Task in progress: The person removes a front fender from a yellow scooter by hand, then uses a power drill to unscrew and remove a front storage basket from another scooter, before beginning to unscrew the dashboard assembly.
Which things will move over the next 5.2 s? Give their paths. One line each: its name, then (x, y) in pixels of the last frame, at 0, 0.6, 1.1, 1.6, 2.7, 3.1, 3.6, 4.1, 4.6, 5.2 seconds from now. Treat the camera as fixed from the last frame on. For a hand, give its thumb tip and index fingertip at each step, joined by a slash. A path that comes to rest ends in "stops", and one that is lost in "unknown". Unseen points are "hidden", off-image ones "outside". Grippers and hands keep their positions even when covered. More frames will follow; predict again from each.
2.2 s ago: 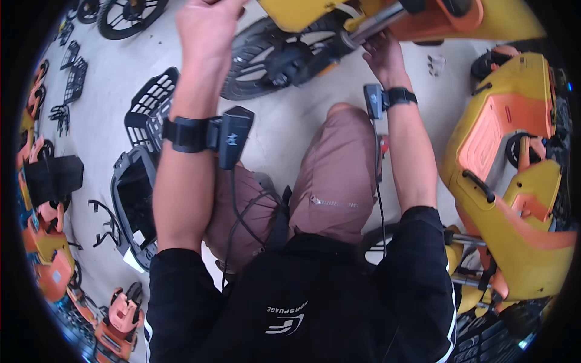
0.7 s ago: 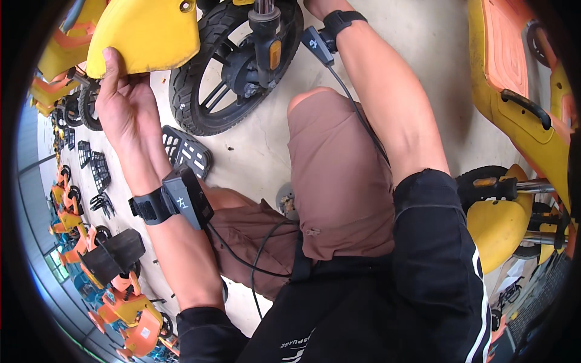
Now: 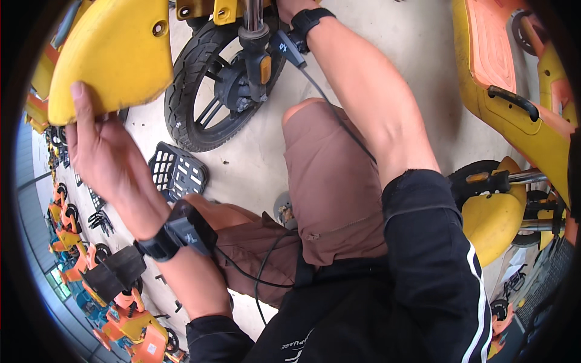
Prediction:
yellow front fender: (115, 58) (61, 184) (72, 261) (74, 288) hidden hidden hidden hidden hidden hidden
left hand: (80, 88)/(86, 76) (58, 249)/(56, 234) (71, 279)/(77, 279) (112, 345)/(102, 334) outside outside/(247, 360) (235, 358)/(239, 356) (233, 357)/(232, 351) (213, 352)/(219, 353) (218, 362)/outside
right hand: outside (343, 18)/(334, 27) (382, 92)/(388, 96) (87, 313)/(142, 330) (409, 308)/(406, 309) (137, 349)/(152, 340) unknown

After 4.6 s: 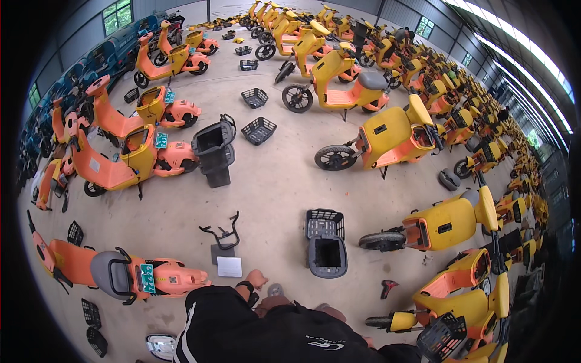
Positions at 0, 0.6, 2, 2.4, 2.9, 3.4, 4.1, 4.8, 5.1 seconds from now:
red cordless power drill: (388, 287) (388, 287) (388, 287) (389, 293) (380, 286) (426, 278) outside outside outside
dark gray plastic seat bucket: (327, 257) (327, 257) (327, 257) (327, 257) (326, 250) (319, 264) (339, 280) (340, 303) (333, 308)
left hand: (269, 281)/(264, 285) (255, 287)/(249, 291) (326, 286)/(324, 289) (322, 283)/(321, 288) (319, 271)/(317, 270) (304, 277)/(302, 276) (330, 284)/(327, 284) (323, 311)/(321, 312) (313, 324)/(313, 325)
right hand: (359, 336)/(360, 338) (366, 324)/(362, 328) (390, 298)/(385, 301) (385, 296)/(388, 301) (379, 289)/(379, 294) (418, 294)/(414, 288) outside outside outside

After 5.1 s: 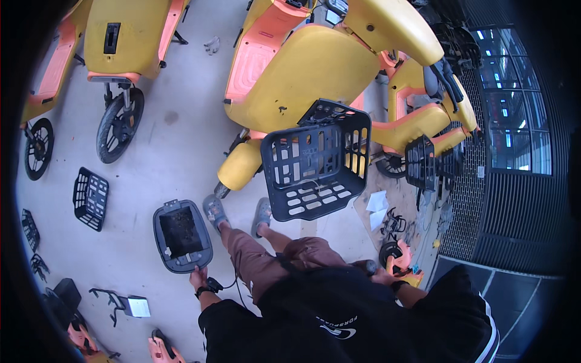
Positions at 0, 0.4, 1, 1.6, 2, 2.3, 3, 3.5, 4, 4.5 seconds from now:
red cordless power drill: (368, 268) (374, 242) (354, 188) (325, 154) (329, 152) (329, 154) (327, 155) (325, 153) (323, 152) (322, 158)
dark gray plastic seat bucket: (182, 236) (197, 245) (193, 236) stops
left hand: (197, 267)/(198, 265) (204, 264)/(209, 266) (205, 190)/(205, 193) (325, 149)/(315, 153) (327, 151)/(318, 152) (325, 155)/(315, 155) (330, 153)/(317, 156) (333, 150)/(317, 153) (332, 145)/(318, 150) (329, 151)/(313, 154)
right hand: (370, 279)/(373, 278) (377, 256)/(377, 252) (356, 207)/(357, 181) (329, 175)/(331, 152) (331, 175)/(332, 151) (332, 177)/(333, 152) (325, 179)/(325, 155) stops

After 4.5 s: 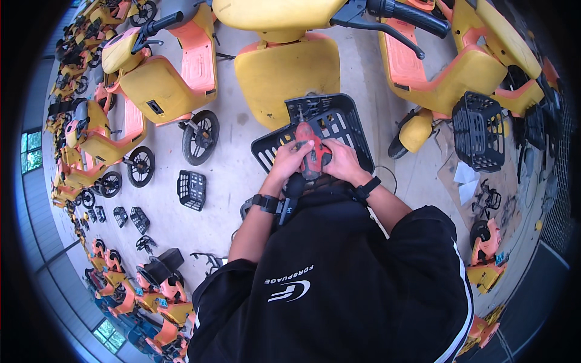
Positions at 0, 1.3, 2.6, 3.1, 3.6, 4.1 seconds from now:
red cordless power drill: (310, 150) (319, 159) (330, 171) (328, 167) stops
left hand: (313, 143)/(311, 144) (304, 106)/(296, 111) (314, 109)/(316, 119) (312, 110)/(312, 112) (309, 107)/(308, 109) (310, 107)/(308, 108)
right hand: (323, 167)/(325, 145) (335, 173)/(335, 150) (343, 184)/(343, 162) (340, 179)/(342, 158) stops

